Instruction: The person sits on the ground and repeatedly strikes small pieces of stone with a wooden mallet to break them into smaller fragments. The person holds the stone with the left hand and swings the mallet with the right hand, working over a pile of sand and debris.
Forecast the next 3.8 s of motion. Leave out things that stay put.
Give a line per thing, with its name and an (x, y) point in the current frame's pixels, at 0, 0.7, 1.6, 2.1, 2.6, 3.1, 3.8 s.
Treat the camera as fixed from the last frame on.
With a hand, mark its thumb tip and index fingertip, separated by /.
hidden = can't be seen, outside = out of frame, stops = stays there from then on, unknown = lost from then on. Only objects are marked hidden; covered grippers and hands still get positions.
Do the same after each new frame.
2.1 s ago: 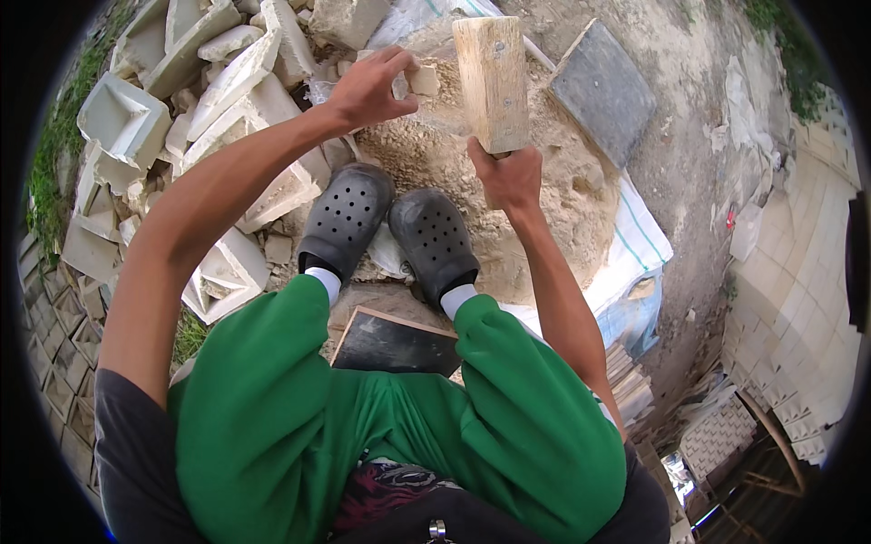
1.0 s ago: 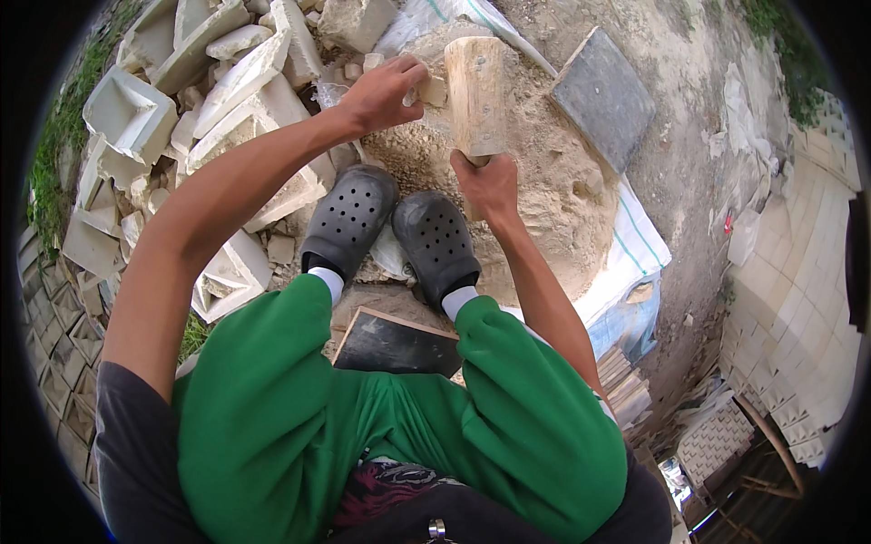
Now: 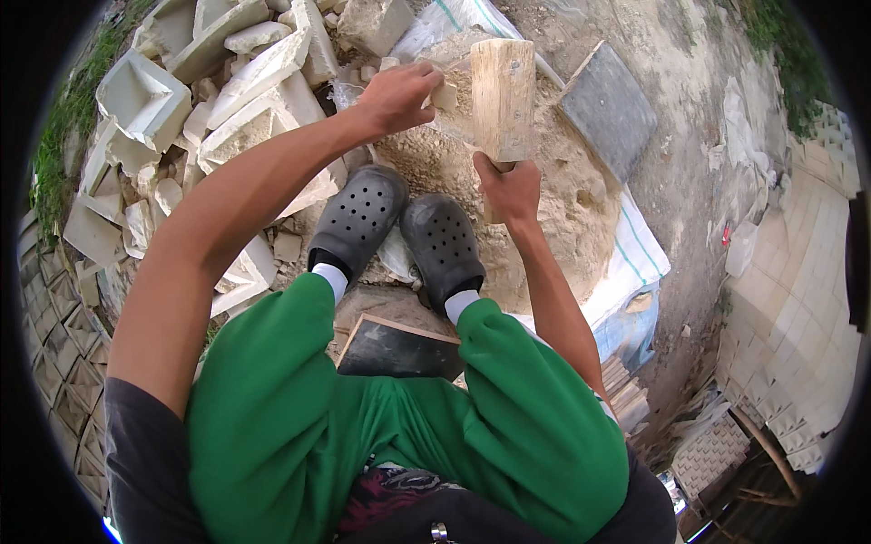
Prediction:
wooden mallet: (502, 109) (516, 109) (490, 116) (502, 100) (501, 113) (523, 115) (530, 116)
small beige stone piece: (444, 97) (450, 95) (445, 97) (437, 96) (434, 72) (435, 89) (468, 101)
left hand: (431, 108)/(435, 85) (438, 105)/(441, 87) (437, 112)/(432, 88) (428, 114)/(428, 87) (427, 86)/(425, 63) (427, 105)/(429, 80) (456, 112)/(466, 91)
right hand: (478, 158)/(489, 155) (486, 156)/(495, 155) (469, 167)/(476, 169) (475, 155)/(484, 160) (478, 168)/(490, 174) (494, 167)/(503, 177) (497, 164)/(501, 174)

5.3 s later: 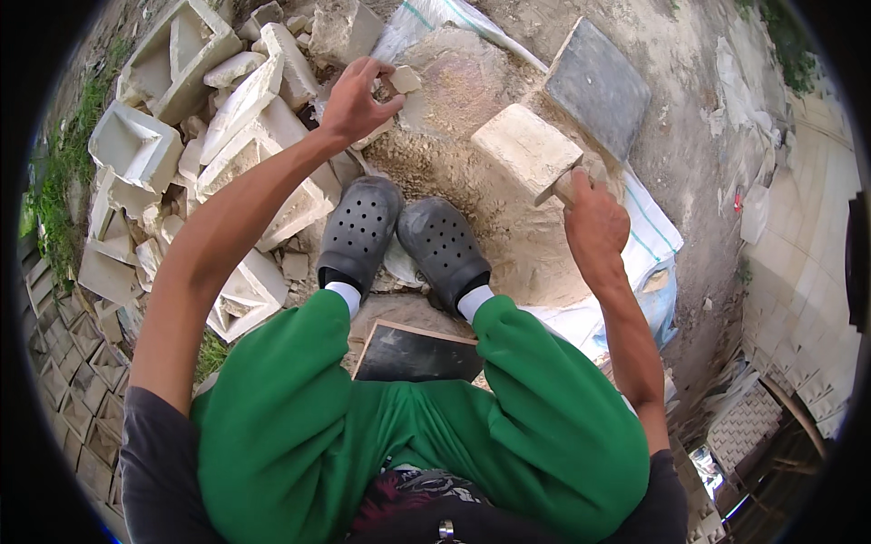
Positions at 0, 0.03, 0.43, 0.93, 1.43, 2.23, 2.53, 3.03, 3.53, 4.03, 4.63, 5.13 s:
wooden mallet: (529, 155) (534, 155) (465, 81) (539, 151) (501, 100) (492, 105) (477, 105) (497, 85) (503, 80) (493, 71) (509, 102) (495, 87)
small beige stone piece: (404, 80) (398, 76) (388, 69) (401, 83) (452, 125) (439, 92) (424, 81) (423, 83) (422, 83) (419, 84) (431, 81) (424, 87)
left hand: (393, 96)/(382, 71) (395, 94)/(384, 69) (388, 85)/(373, 63) (394, 100)/(389, 72) (440, 143)/(446, 114) (435, 108)/(428, 81) (426, 93)/(410, 69) (424, 88)/(412, 76) (423, 89)/(413, 76) (420, 98)/(415, 72) (422, 94)/(435, 65) (415, 102)/(428, 70)
right hand: (568, 192)/(570, 167) (575, 197)/(579, 170) (513, 141)/(529, 108) (561, 205)/(576, 191) (515, 148)/(511, 167) (467, 157)/(476, 157) (458, 160)/(471, 158) (457, 142)/(464, 143) (464, 135)/(466, 143) (463, 132)/(470, 142) (475, 154)/(480, 162) (467, 145)/(474, 151)

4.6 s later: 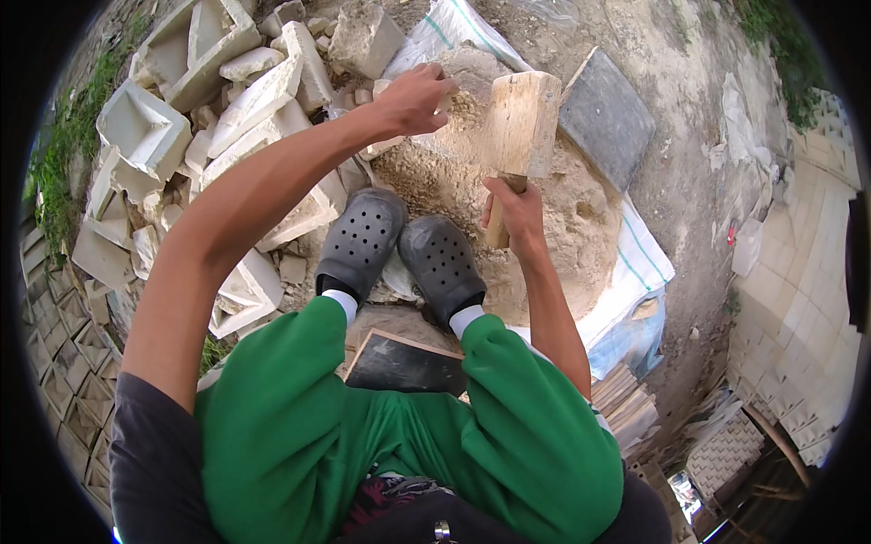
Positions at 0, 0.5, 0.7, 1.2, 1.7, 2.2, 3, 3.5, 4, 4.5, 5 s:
wooden mallet: (523, 132) (511, 116) (491, 133) (486, 132) (488, 128) (479, 132) (503, 125) (494, 124) (485, 135) (478, 135) (528, 146)
small beige stone piece: (448, 102) (440, 107) (436, 109) (437, 121) (437, 98) (424, 97) (433, 110) (432, 111) (434, 110) (433, 109) (429, 122)
left hand: (438, 114)/(454, 86) (430, 121)/(446, 90) (427, 126)/(439, 93) (430, 138)/(438, 106) (431, 114)/(434, 83) (419, 113)/(421, 82) (428, 125)/(437, 95) (426, 125)/(434, 98) (426, 125)/(434, 98) (426, 125)/(431, 98) (427, 137)/(432, 109)
right hand: (484, 180)/(488, 188) (478, 171)/(483, 177) (465, 184)/(472, 186) (465, 184)/(471, 188) (469, 175)/(472, 180) (466, 182)/(473, 188) (468, 175)/(476, 176) (465, 174)/(478, 169) (463, 184)/(472, 178) (464, 186)/(476, 185) (494, 193)/(502, 202)

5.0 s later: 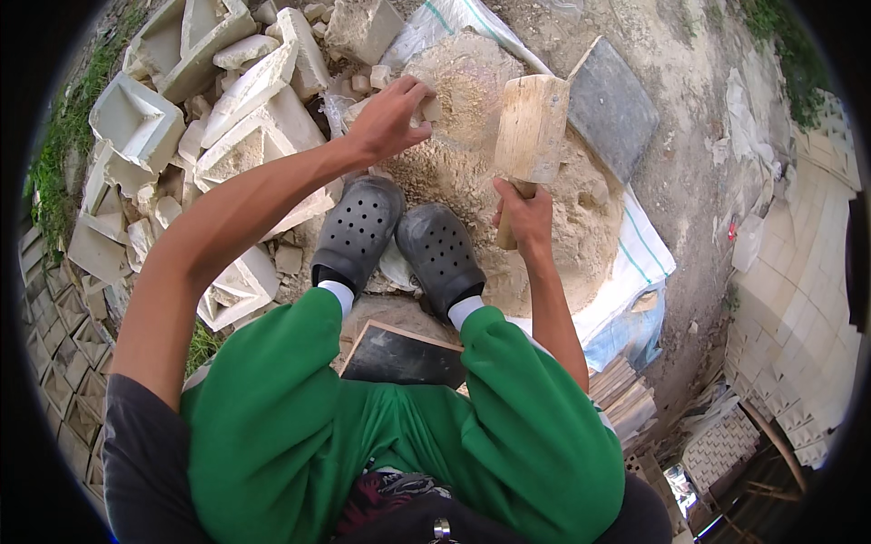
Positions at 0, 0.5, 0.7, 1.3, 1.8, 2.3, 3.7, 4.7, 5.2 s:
wooden mallet: (531, 136) (535, 139) (546, 138) (530, 135) (533, 133) (545, 141) (551, 143) (542, 139) (509, 119)
small beige stone piece: (430, 109) (472, 127) (423, 67) (482, 132) (465, 81) (460, 84) (417, 102) (487, 141) (446, 85)
left hand: (428, 125)/(433, 96) (458, 132)/(476, 110) (418, 83)/(435, 59) (465, 136)/(488, 118) (451, 87)/(476, 70) (449, 97)/(471, 74) (406, 115)/(423, 89) (472, 151)/(489, 131) (443, 100)/(444, 72)
right hand: (495, 182)/(503, 192) (498, 183)/(504, 194) (508, 179)/(514, 191) (497, 177)/(504, 188) (501, 177)/(506, 186) (509, 178)/(514, 188) (515, 183)/(518, 196) (506, 181)/(511, 192) (481, 172)/(489, 182)

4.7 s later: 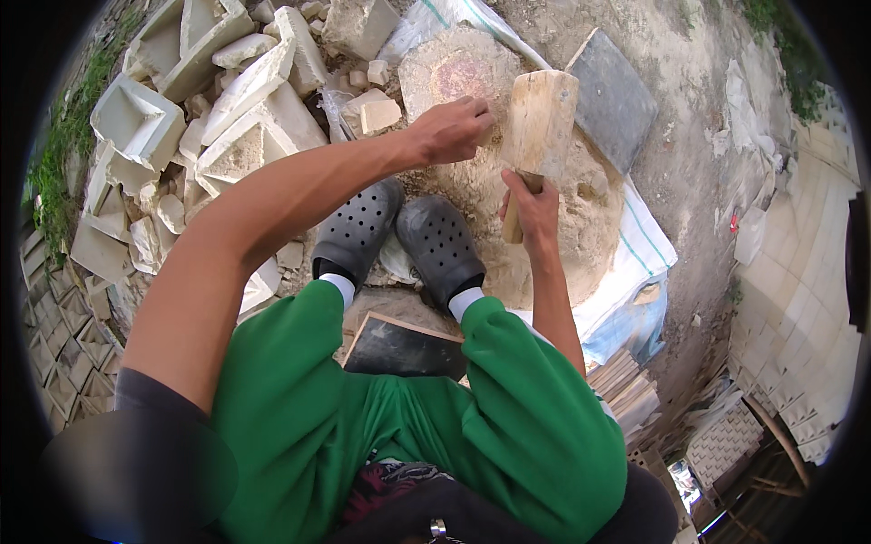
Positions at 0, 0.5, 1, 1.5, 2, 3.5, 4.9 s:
wooden mallet: (539, 131) (505, 111) (489, 111) (506, 116) (497, 93) (481, 96) (517, 77)
small beige stone piece: (485, 133) (443, 79) (446, 94) (431, 80) (442, 82) (439, 83) (437, 104)
left hand: (470, 144)/(487, 123) (440, 94)/(441, 66) (441, 103)/(442, 81) (442, 91)/(439, 70) (440, 92)/(439, 77) (437, 92)/(436, 75) (436, 115)/(434, 94)
right hand: (504, 172)/(510, 183) (478, 164)/(488, 173) (468, 163)/(480, 166) (480, 167)/(487, 174) (461, 146)/(471, 149) (466, 149)/(472, 155) (486, 134)/(494, 139)

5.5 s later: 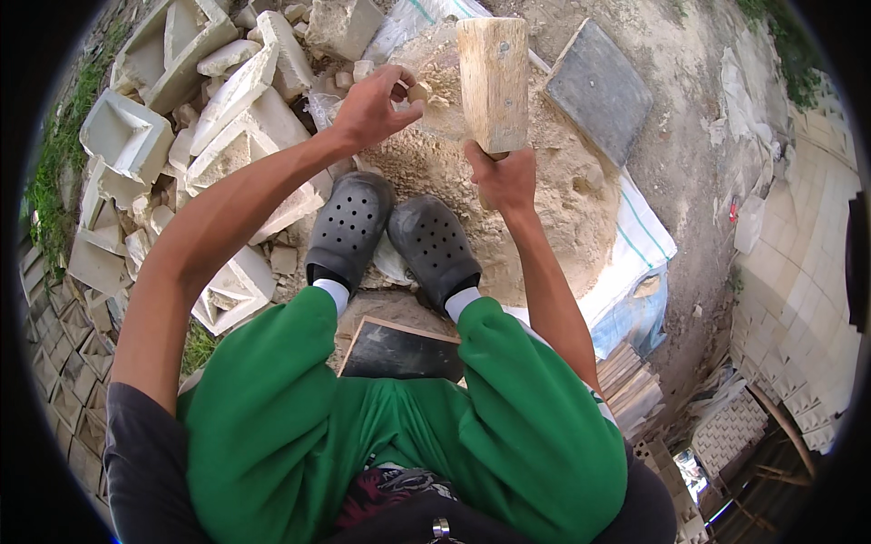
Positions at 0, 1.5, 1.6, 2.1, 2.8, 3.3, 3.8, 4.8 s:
wooden mallet: (493, 92) (473, 96) (486, 93) (492, 101) (463, 97) (465, 111) (475, 113) (503, 98)
small beige stone piece: (418, 94) (416, 100) (422, 95) (413, 85) (404, 78) (395, 82) (399, 85) (418, 86)
left hand: (420, 103)/(409, 84) (419, 107)/(407, 89) (426, 104)/(412, 88) (423, 91)/(405, 79) (411, 87)/(392, 75) (402, 89)/(385, 78) (404, 95)/(388, 81) (419, 95)/(410, 75)
right hand: (465, 148)/(475, 145) (459, 155)/(472, 156) (464, 151)/(476, 151) (455, 157)/(470, 155) (454, 160)/(466, 156) (449, 166)/(462, 157) (454, 168)/(466, 158) (473, 158)/(482, 166)

